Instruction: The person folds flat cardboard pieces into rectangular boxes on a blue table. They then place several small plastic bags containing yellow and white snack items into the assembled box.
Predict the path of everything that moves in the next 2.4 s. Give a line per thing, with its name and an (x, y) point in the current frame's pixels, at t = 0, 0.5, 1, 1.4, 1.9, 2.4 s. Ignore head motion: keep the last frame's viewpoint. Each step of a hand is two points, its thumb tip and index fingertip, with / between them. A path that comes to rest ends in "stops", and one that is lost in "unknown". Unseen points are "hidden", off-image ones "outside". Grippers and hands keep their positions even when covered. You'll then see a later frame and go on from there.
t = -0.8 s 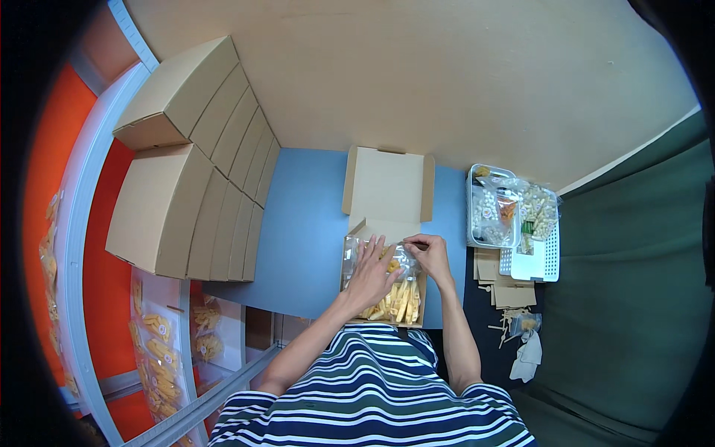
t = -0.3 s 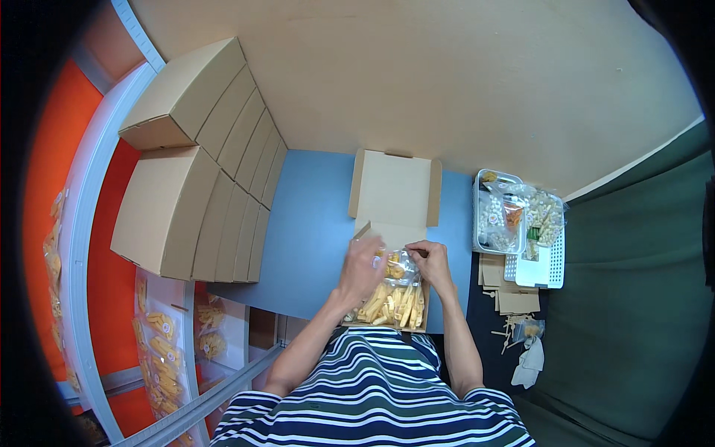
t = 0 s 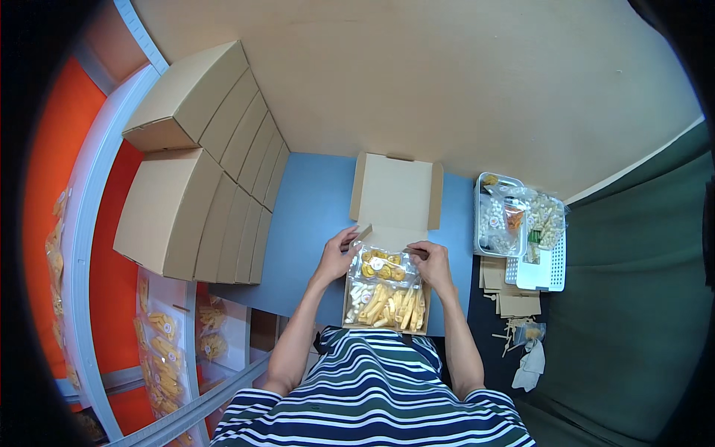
brown cardboard box with hinged lid: (391, 248) (393, 247) (393, 245) (392, 246) (391, 241) (391, 264)
left hand: (359, 245)/(357, 227) (377, 251)/(374, 244) (382, 254)/(375, 244) (382, 254)/(375, 244) (379, 252)/(372, 242) (371, 254)/(361, 238)
right hand: (414, 255)/(411, 245) (424, 245)/(418, 239) (431, 220)/(444, 214) (431, 225)/(435, 225) (434, 210)/(435, 213) (439, 253)/(442, 250)

